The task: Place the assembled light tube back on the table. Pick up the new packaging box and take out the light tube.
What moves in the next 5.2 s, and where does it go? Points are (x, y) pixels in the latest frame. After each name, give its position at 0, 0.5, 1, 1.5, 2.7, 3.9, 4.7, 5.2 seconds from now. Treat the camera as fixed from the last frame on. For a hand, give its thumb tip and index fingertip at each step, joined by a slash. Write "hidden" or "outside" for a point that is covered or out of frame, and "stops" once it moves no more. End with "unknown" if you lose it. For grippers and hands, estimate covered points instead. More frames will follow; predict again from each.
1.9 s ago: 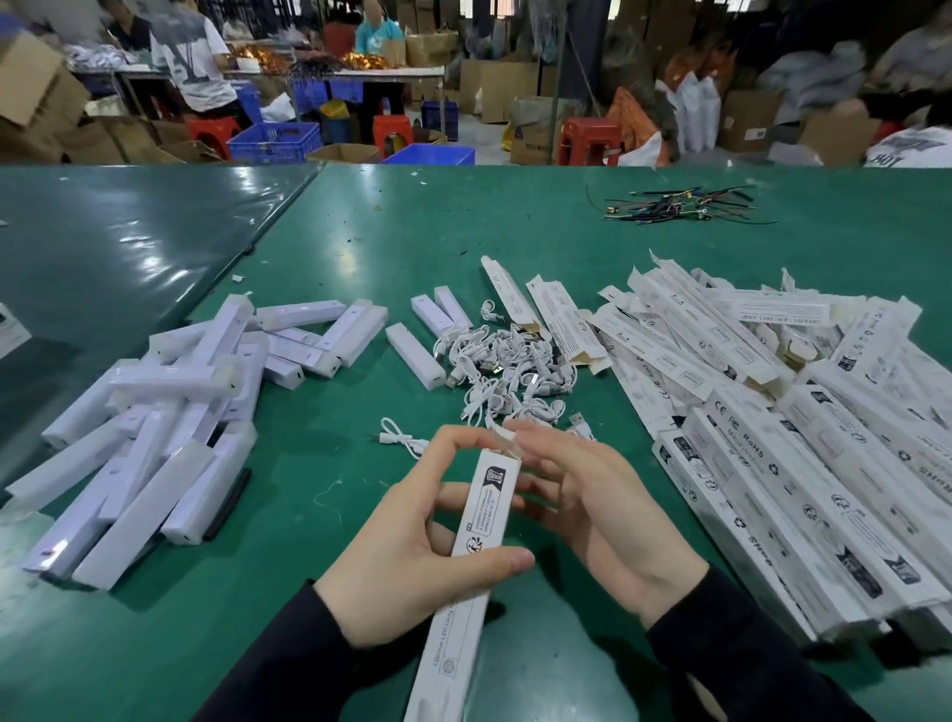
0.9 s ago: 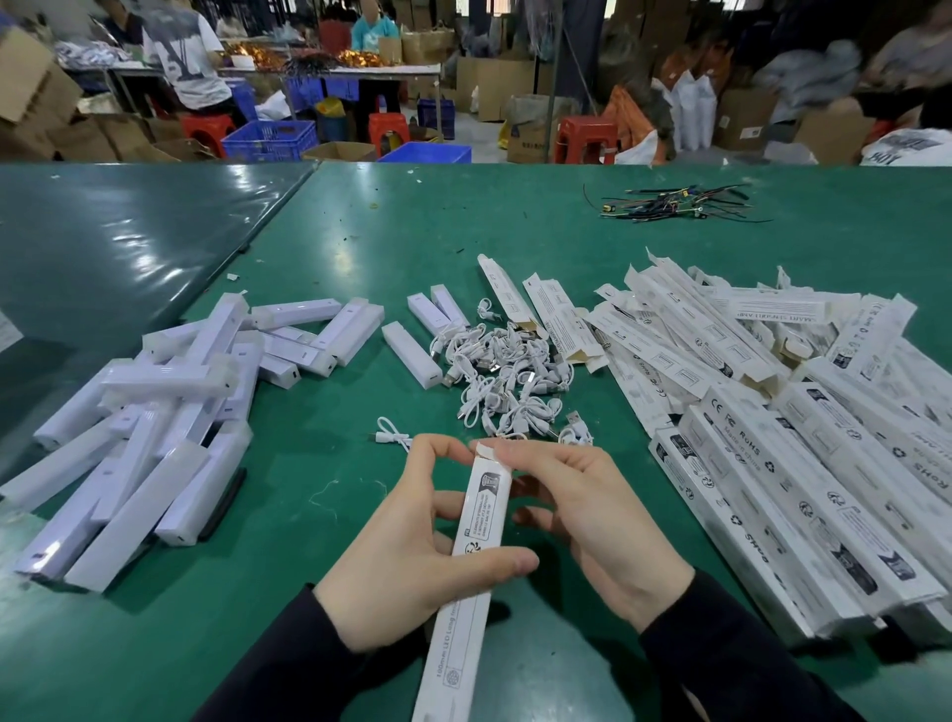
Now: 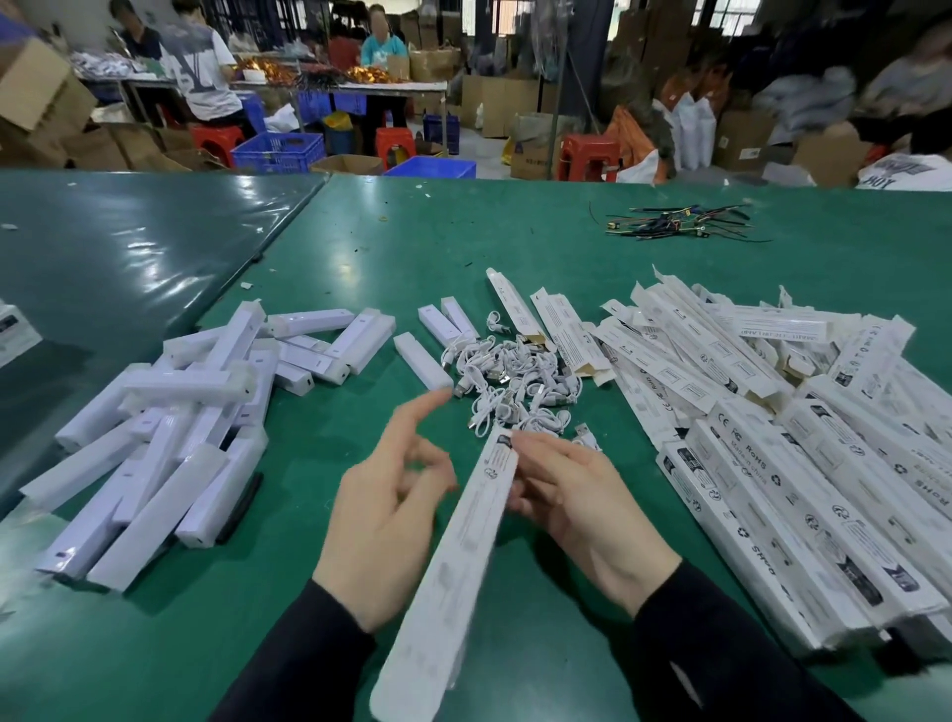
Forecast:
white printed packaging box: (451, 573) (480, 451) (432, 425) (471, 457) (465, 429) (506, 508) (503, 525) (505, 500)
short white light tube: (422, 363) (422, 363) (526, 300) (567, 376) (641, 371) (647, 374) (632, 378) (676, 358)
left hand: (461, 461)/(470, 385) (421, 475)/(447, 427) (425, 462)/(408, 401) (489, 498)/(484, 474) (471, 464)/(466, 402) (523, 532)/(524, 518) (523, 521)/(548, 511) (500, 513)/(535, 495)
right hand: (502, 440)/(488, 451) (428, 374)/(428, 341) (510, 343)/(525, 318) (565, 383)/(529, 382) (610, 393)/(597, 387) (657, 345)/(603, 353) (622, 354)/(621, 358) (710, 326)/(651, 337)

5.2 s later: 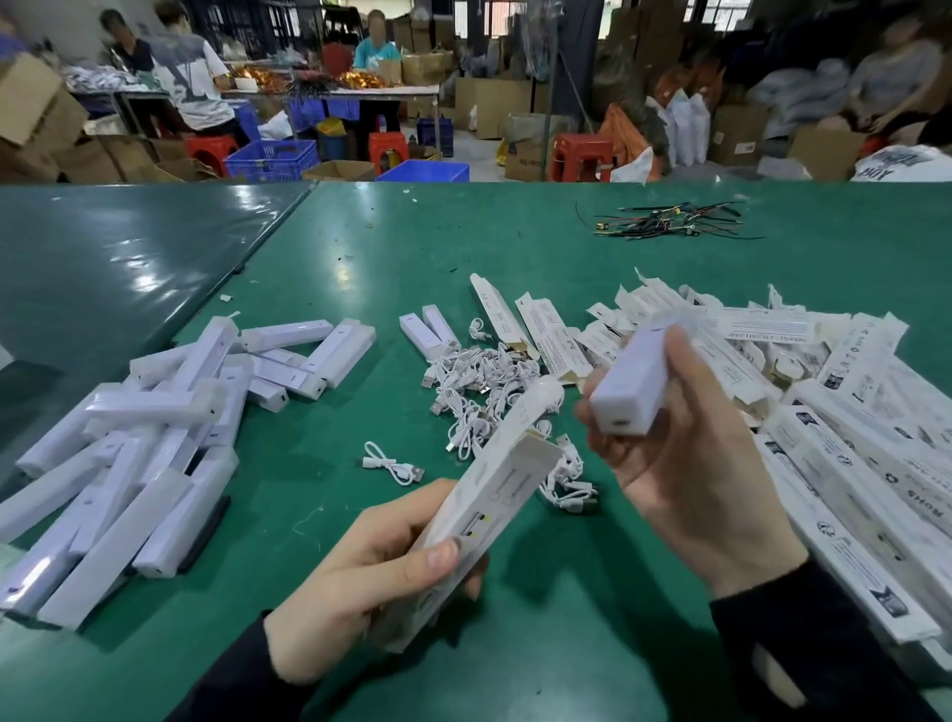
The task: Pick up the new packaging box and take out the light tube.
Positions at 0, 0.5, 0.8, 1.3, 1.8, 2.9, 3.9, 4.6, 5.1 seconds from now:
white printed packaging box: (466, 529) (452, 523) (461, 530) (475, 532) (460, 518) (442, 534) (318, 513) (366, 521) (353, 522)
short white light tube: (640, 375) (631, 400) (609, 393) (591, 391) (569, 399) hidden hidden hidden hidden
coiled white charging cable: (567, 488) (567, 488) (567, 488) (567, 488) (567, 488) hidden (561, 491) (468, 496) (455, 513)
left hand: (457, 544)/(500, 521) (451, 534)/(489, 503) (463, 545)/(494, 517) (475, 548)/(487, 543) (467, 523)/(454, 551) (472, 527)/(474, 528) (358, 432)/(346, 473) (452, 526)/(429, 460) (441, 549)/(430, 472)
right hand: (675, 340)/(618, 351) (637, 354)/(619, 381) (621, 361)/(589, 393) (592, 369)/(559, 403) (552, 400)/(571, 364) (462, 498)/(473, 507) (542, 496)/(529, 471) (461, 497)/(477, 459) (457, 483)/(415, 524)

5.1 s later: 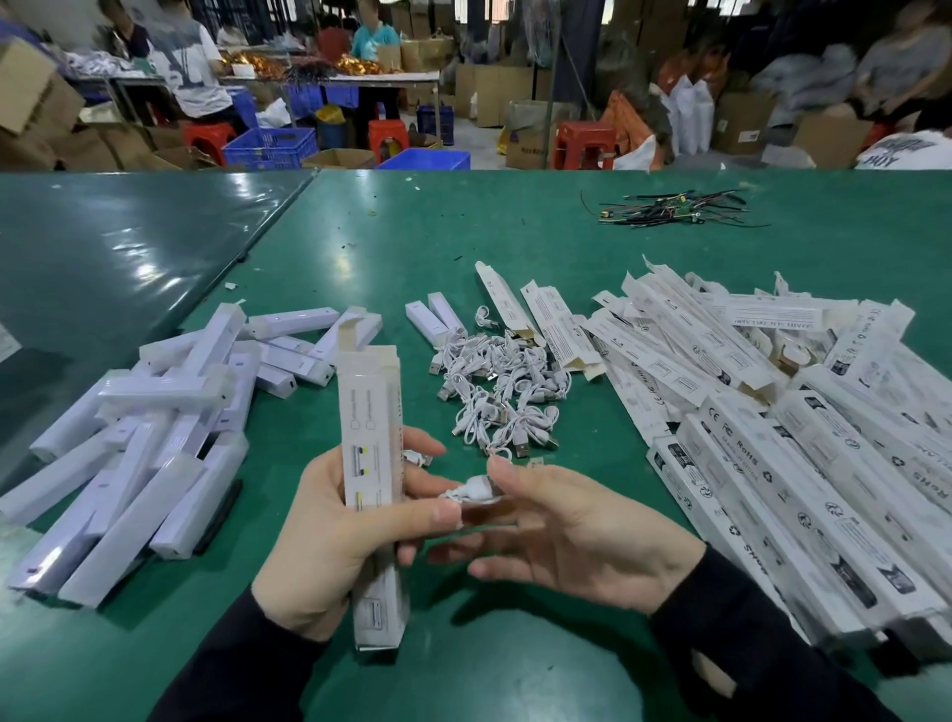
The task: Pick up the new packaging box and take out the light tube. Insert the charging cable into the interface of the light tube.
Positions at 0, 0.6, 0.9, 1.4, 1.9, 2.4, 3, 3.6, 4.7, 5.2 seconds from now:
white printed packaging box: (373, 499) (384, 514) (411, 564) (409, 570) (416, 572) (422, 571) (445, 586) (447, 594) (440, 587) (423, 588)
coiled white charging cable: (473, 491) (500, 452) (522, 416) (507, 435) hidden hidden hidden hidden hidden hidden
left hand: (460, 525)/(447, 451) (462, 490)/(457, 460) (491, 555)/(508, 546) (472, 580)/(499, 552) (477, 594)/(516, 556) (455, 569)/(478, 464) (497, 508)/(461, 390) (503, 520)/(491, 470) (480, 498)/(465, 421) (470, 487)/(458, 416)
right hand: (475, 461)/(434, 501) (510, 457)/(490, 431) (535, 426)/(529, 399) (504, 456)/(508, 422) (497, 457)/(499, 476) (478, 480)/(477, 449) (486, 443)/(484, 443) (482, 468)/(470, 447) (480, 452)/(456, 457) (479, 465)/(452, 458)

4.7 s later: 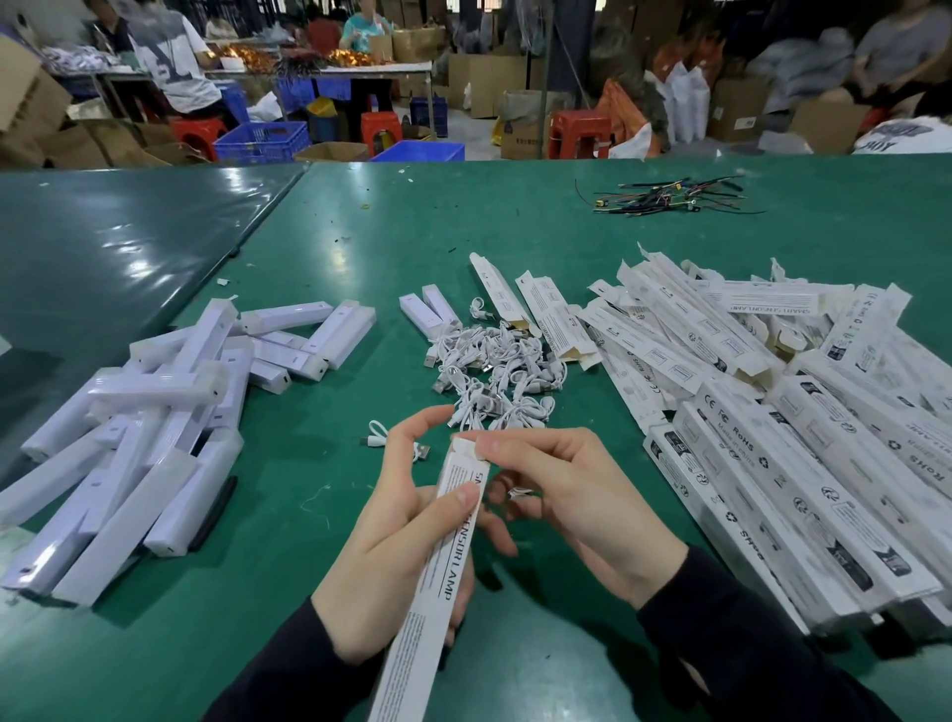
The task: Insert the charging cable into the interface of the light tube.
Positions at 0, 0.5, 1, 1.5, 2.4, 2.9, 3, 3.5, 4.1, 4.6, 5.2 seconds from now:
white printed packaging box: (434, 581) (417, 581) (405, 603) (917, 413) hidden hidden hidden (797, 491) stops
white printed packaging box: (643, 347) (643, 347) (643, 347) (643, 347) (643, 335) (630, 293) (590, 220) (398, 515) (418, 506) (417, 538) (409, 563)
left hand: (474, 490)/(458, 413) (464, 479)/(451, 408) (444, 458)/(484, 409) (334, 398)/(394, 410) (376, 428)/(393, 431) (400, 440)/(413, 441) (398, 435)/(412, 439) (359, 419)/(395, 406) (369, 416)/(424, 399) (433, 456)/(412, 373) (465, 500)/(464, 400)
right hand: (474, 444)/(450, 449) (473, 456)/(446, 451) (441, 513)/(430, 472) (875, 467)/(922, 397) (631, 330)/(618, 309) (666, 281)/(660, 285) (626, 235)/(625, 239) (389, 521)/(365, 497) (397, 537)/(361, 511) (463, 442)/(459, 417) (451, 459)/(465, 407)

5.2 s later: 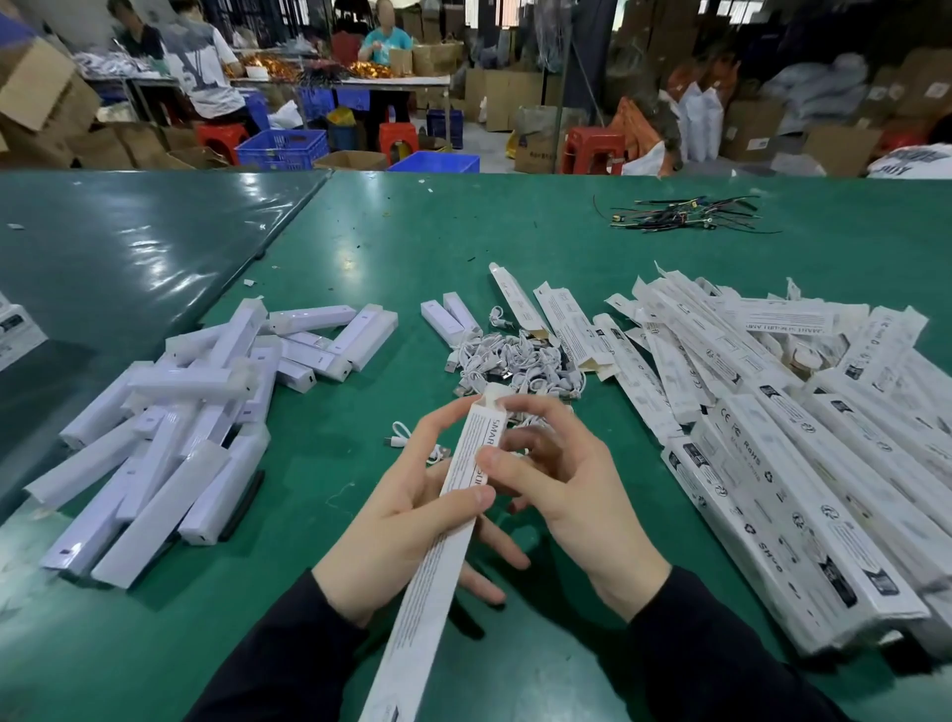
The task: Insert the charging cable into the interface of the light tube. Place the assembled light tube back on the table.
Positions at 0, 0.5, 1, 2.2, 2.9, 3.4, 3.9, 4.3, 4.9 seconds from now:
white printed packaging box: (439, 558) (434, 581) (433, 589) (444, 585) (444, 586) (377, 590) (424, 379) (373, 439) (362, 444)
short white light tube: (225, 484) (225, 484) (225, 484) (225, 484) (225, 484) (225, 484) (225, 484) (225, 484) (339, 457)
left hand: (493, 500)/(494, 403) (493, 484)/(490, 440) (486, 486)/(511, 465) (501, 493)/(509, 473) (502, 480)/(495, 443) unknown
right hand: (482, 460)/(494, 410) (477, 458)/(484, 448) (496, 442)/(476, 447) (502, 435)/(486, 440) (498, 440)/(478, 442) (493, 463)/(463, 465) (465, 489)/(458, 459) (444, 490)/(432, 506) unknown

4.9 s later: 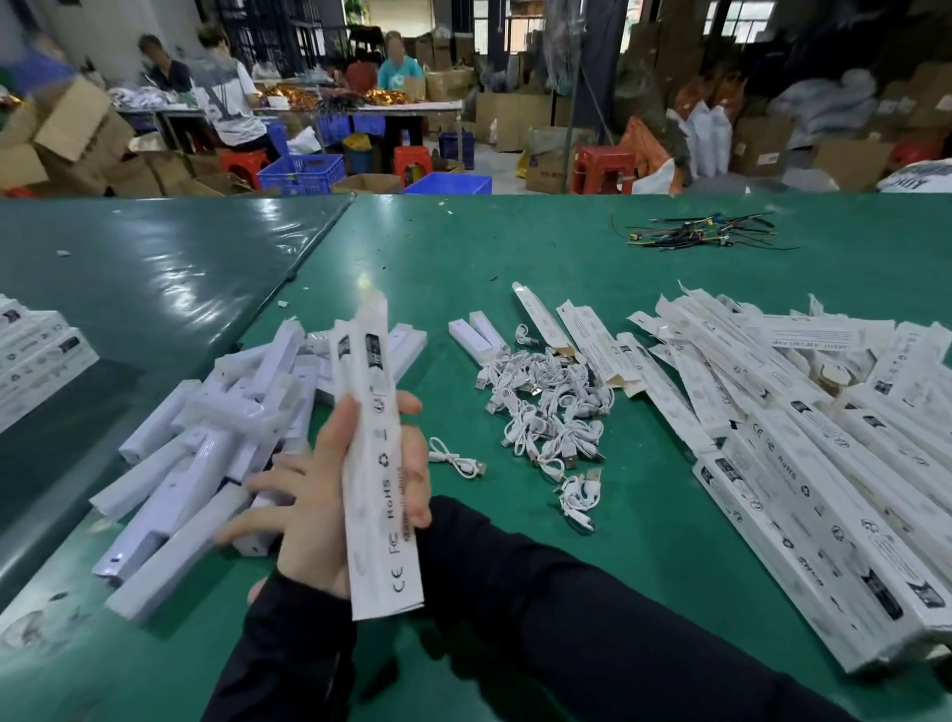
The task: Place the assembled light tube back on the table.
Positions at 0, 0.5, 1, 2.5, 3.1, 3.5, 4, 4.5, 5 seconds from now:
white printed packaging box: (409, 459) (400, 463) (417, 469) (483, 544) (475, 521) (479, 551) (472, 540) (436, 481) (438, 488)
short white light tube: (383, 471) (461, 452) (519, 428) (628, 382) (629, 403) (646, 445) hidden hidden hidden
coiled white charging cable: (579, 499) (579, 499) (579, 499) (579, 499) (579, 499) (579, 499) (579, 499) (583, 502) (513, 483)

